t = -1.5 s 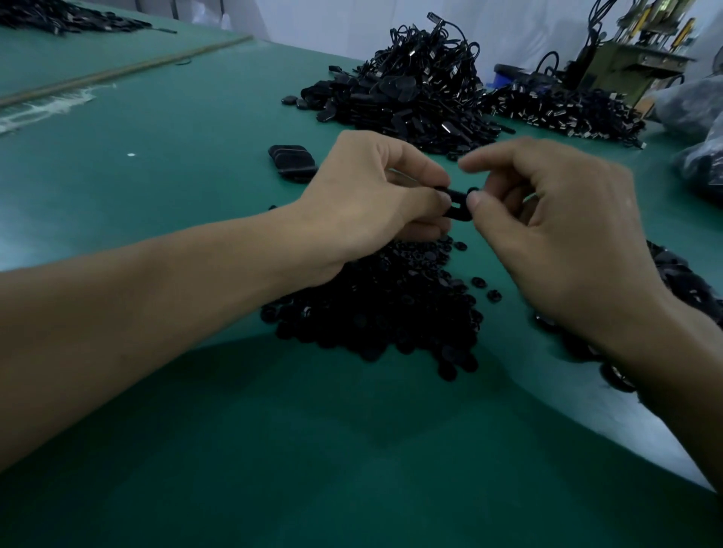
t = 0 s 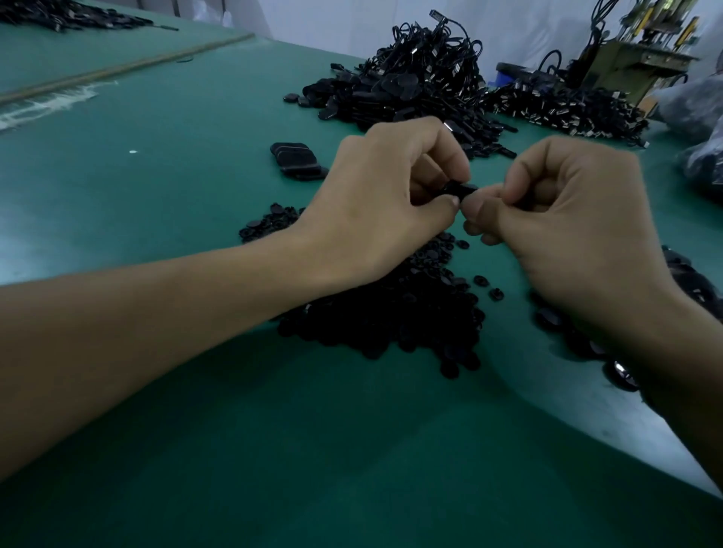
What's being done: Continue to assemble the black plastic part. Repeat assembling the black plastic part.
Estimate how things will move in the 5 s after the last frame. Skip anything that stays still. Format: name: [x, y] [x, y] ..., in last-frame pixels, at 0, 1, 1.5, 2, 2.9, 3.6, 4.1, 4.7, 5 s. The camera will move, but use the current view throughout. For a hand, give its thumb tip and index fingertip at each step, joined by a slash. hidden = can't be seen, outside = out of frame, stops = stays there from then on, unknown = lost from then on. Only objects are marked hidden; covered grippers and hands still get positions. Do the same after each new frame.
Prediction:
black oval plastic switch housing: [455, 190] [457, 188] [462, 194] [457, 195] [306, 156] hidden hidden hidden hidden
black oval plastic switch housing: hidden hidden hidden hidden [515, 238] [487, 222] [467, 178] [469, 186] [453, 203]
left hand: [450, 202]/[455, 184] [448, 200]/[448, 178] [452, 205]/[454, 189] [450, 202]/[452, 188] [310, 155]/[299, 148] [463, 180]/[456, 174] [449, 184]/[442, 179] [450, 187]/[444, 177] [467, 185]/[443, 200]
right hand: [460, 202]/[503, 200] [460, 199]/[468, 186] [466, 203]/[478, 201] [460, 202]/[470, 194] [508, 233]/[500, 234] [477, 225]/[471, 220] [470, 189]/[482, 165] [478, 178]/[475, 175] [473, 183]/[481, 149]

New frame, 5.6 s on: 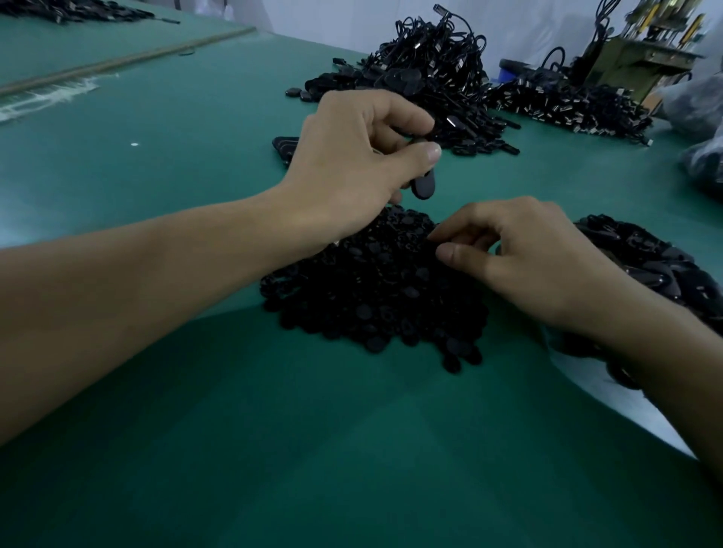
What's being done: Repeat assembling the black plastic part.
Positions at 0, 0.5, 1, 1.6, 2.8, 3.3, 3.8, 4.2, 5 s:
black oval plastic switch housing: [421, 174] [425, 169] [430, 156] [431, 166] [434, 173] [435, 176] [458, 188] [461, 191] [462, 185]
small black plastic button: hidden hidden hidden hidden hidden [468, 204] [470, 186] hidden hidden
left hand: [434, 149]/[431, 139] [426, 158]/[415, 148] [421, 160]/[412, 150] [423, 170]/[415, 161] [426, 175]/[418, 166] [426, 181]/[419, 170] [445, 194]/[438, 181] [448, 204]/[452, 187] [446, 188]/[461, 171]
right hand: [436, 249]/[425, 242] [427, 254]/[426, 253] [458, 221]/[448, 200] [449, 247]/[449, 221] [466, 212]/[441, 207] [461, 209]/[464, 200] [468, 188]/[467, 179] [461, 197]/[483, 181] [470, 197]/[521, 196]

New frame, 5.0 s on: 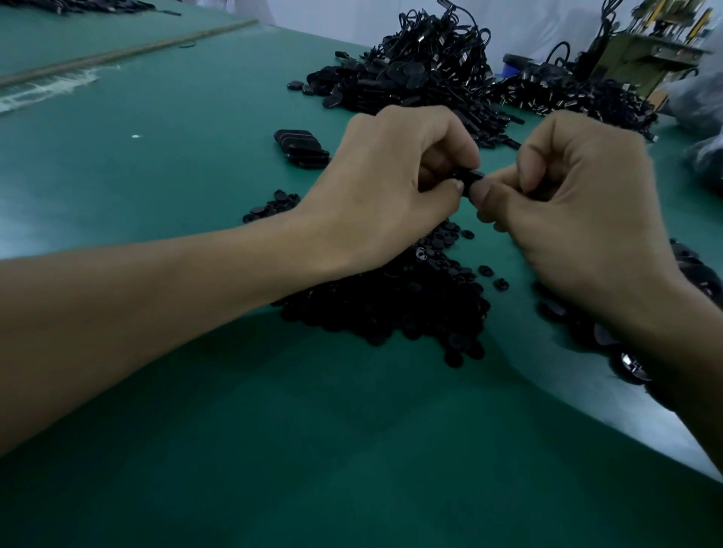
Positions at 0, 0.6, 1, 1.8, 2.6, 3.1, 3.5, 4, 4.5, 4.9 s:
black oval plastic switch housing: [465, 179] [441, 179] [451, 175] [469, 182] [457, 172] [461, 180] [464, 179] [468, 187] [470, 180] [473, 166]
small black plastic button: hidden hidden hidden hidden [496, 168] [474, 176] hidden hidden hidden hidden
left hand: [449, 181]/[464, 164] [442, 178]/[450, 161] [454, 183]/[461, 156] [455, 189]/[461, 174] [445, 178]/[444, 164] [447, 188]/[451, 170] [450, 185]/[457, 172] [455, 198]/[469, 180] [458, 193]/[476, 171] [457, 185]/[468, 161]
right hand: [474, 191]/[525, 189] [463, 200]/[498, 198] [468, 180]/[477, 155] [476, 184]/[483, 180] [494, 166]/[484, 141] [482, 170]/[457, 158] [468, 186]/[465, 176] [466, 199]/[491, 176] [479, 189]/[505, 169] [485, 171]/[521, 145]

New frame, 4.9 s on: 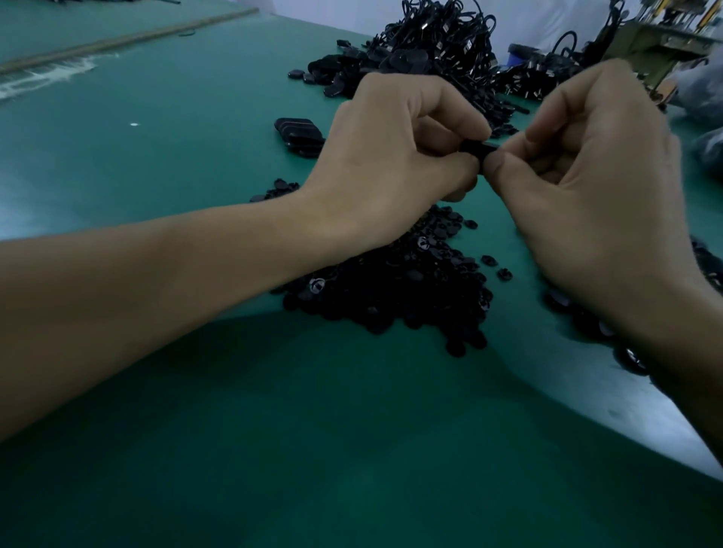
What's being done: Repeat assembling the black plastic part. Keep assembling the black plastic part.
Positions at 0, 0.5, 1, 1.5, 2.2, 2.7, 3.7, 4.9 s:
black oval plastic switch housing: [478, 150] [467, 162] [450, 159] [470, 164] [474, 167] [348, 100] hidden hidden
black oval plastic switch housing: hidden hidden hidden hidden hidden hidden [536, 199] [444, 140]
left hand: [461, 171]/[473, 144] [458, 170]/[470, 154] [447, 166]/[452, 148] [461, 179]/[461, 157] [465, 181]/[463, 169] [338, 105]/[340, 88] [368, 123]/[373, 129] [426, 134]/[429, 128]
right hand: [490, 155]/[528, 126] [477, 170]/[529, 149] [473, 169]/[512, 149] [477, 171]/[479, 164] [477, 177]/[484, 175] [515, 212]/[519, 197] [515, 208]/[513, 200] [445, 241]/[438, 237]

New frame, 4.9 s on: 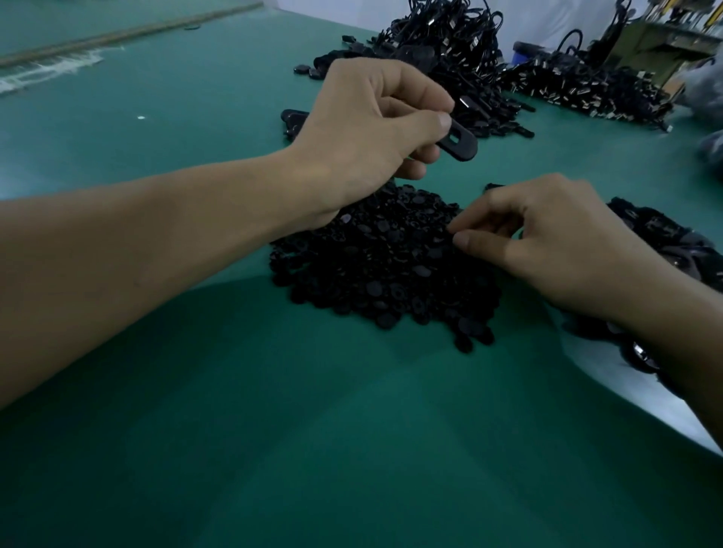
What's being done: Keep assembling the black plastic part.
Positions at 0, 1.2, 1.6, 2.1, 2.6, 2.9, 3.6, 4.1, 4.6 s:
black oval plastic switch housing: [453, 137] [439, 158] [450, 166] [448, 165] [451, 168] [449, 167] [449, 169] [468, 180] [479, 167]
small black plastic button: hidden [481, 187] [480, 169] [485, 174] [497, 163] [496, 163] [486, 173] [493, 161] [487, 159]
left hand: [435, 130]/[439, 124] [426, 150]/[427, 144] [434, 158]/[439, 152] [433, 160]/[436, 153] [433, 164]/[439, 153] [432, 164]/[437, 154] [433, 166]/[437, 156] [449, 174]/[456, 164] [459, 164]/[464, 143]
right hand: [452, 237]/[445, 234] [472, 192]/[468, 178] [476, 170]/[475, 166] [478, 179]/[484, 178] [486, 172]/[481, 145] [491, 168]/[497, 163] [479, 174]/[476, 166] [491, 164]/[495, 144] [490, 156]/[483, 140]

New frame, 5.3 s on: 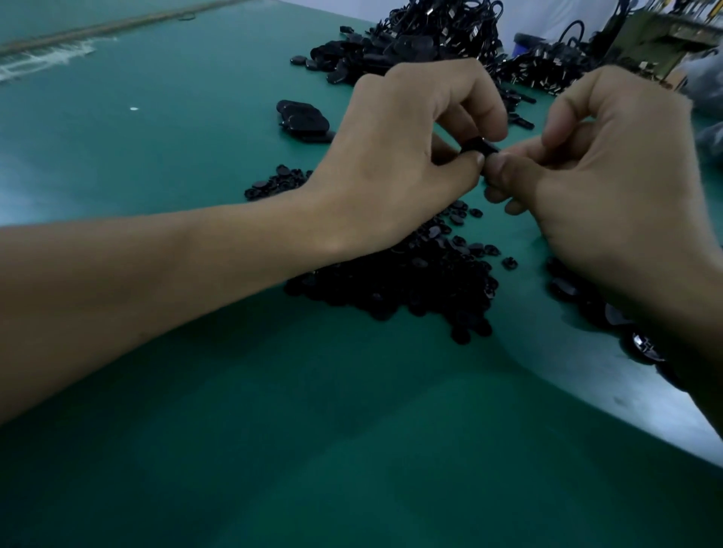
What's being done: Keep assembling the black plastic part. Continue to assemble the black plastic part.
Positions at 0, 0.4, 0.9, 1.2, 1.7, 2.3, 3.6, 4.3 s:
black oval plastic switch housing: [479, 148] [450, 152] [471, 143] [475, 154] [476, 160] [351, 90] [293, 109] [293, 109]
black oval plastic switch housing: hidden hidden hidden hidden hidden hidden [551, 172] [485, 145]
left hand: [469, 149]/[483, 134] [458, 155]/[464, 133] [461, 162]/[458, 124] [466, 164]/[460, 138] [469, 167]/[468, 140] [342, 88]/[338, 73] [455, 133]/[450, 138] [462, 136]/[461, 138]
right hand: [493, 160]/[544, 136] [477, 163]/[513, 154] [480, 157]/[476, 141] [484, 164]/[484, 154] [481, 167]/[482, 158] [516, 208]/[515, 195] [559, 166]/[536, 160] [494, 141]/[496, 139]

